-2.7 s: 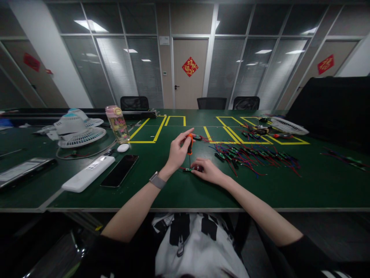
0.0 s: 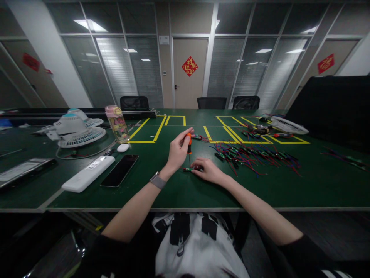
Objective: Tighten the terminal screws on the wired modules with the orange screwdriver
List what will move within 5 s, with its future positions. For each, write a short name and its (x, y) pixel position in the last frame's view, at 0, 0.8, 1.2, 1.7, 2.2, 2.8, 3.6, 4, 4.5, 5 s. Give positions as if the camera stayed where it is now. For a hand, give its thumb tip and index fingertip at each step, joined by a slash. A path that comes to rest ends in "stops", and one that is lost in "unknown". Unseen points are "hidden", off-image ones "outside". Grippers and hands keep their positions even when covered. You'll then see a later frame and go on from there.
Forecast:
left hand: (190, 137)/(194, 128) (190, 136)/(195, 131) (194, 139)/(195, 134) (192, 137)/(197, 132) (192, 144)/(195, 135) (193, 143)/(198, 133) (195, 143)/(198, 135) (196, 140)/(199, 135) (194, 139)/(198, 134) (188, 136)/(194, 130)

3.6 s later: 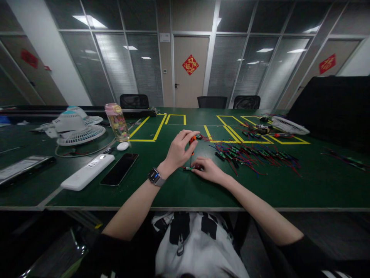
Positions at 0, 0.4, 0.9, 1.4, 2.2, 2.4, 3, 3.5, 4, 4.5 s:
left hand: (196, 142)/(199, 134) (197, 139)/(200, 134) (195, 138)/(199, 133) (189, 135)/(195, 129) (190, 135)/(197, 129) (195, 138)/(196, 131) (192, 136)/(197, 132) (191, 135)/(195, 130) (188, 135)/(194, 129) (188, 135)/(194, 128)

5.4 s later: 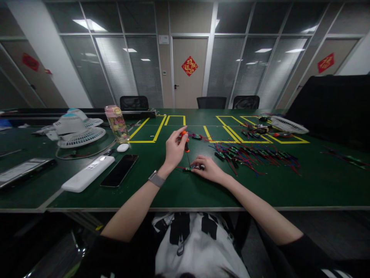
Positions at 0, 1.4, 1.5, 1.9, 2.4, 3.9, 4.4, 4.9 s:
orange and black screwdriver: (186, 146) (186, 162) (186, 161) (186, 160) (186, 160) (191, 155) (190, 152) (187, 149)
small module with red and blue wires: (190, 169) (193, 168) (193, 168) (193, 167) (192, 167) (218, 148) hidden hidden
small module with red and blue wires: (196, 137) (196, 137) (196, 137) (196, 137) (196, 137) (196, 137) (197, 137) (193, 150)
left hand: (188, 135)/(187, 127) (191, 170)/(189, 168) (191, 169)/(189, 168) (191, 165)/(189, 166) (189, 165)/(189, 165) (195, 157)/(197, 156) (192, 155)/(195, 154) (190, 150)/(192, 149)
right hand: (192, 170)/(191, 167) (198, 159)/(195, 159) (198, 159)/(195, 160) (198, 160)/(194, 162) (194, 165)/(192, 166) (214, 151)/(216, 153) (192, 141)/(196, 136) (191, 148)/(190, 149)

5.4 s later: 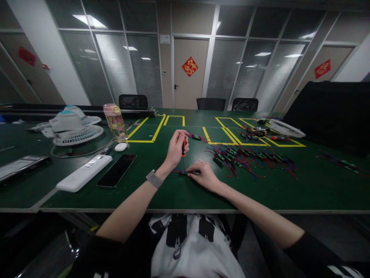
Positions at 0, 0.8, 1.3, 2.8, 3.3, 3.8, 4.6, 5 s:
left hand: (185, 133)/(188, 136) (189, 137)/(191, 140) (189, 137)/(191, 139) (193, 142)/(194, 141) (193, 143)/(194, 140) (192, 143)/(192, 139) (192, 143)/(193, 135) (188, 139)/(192, 132)

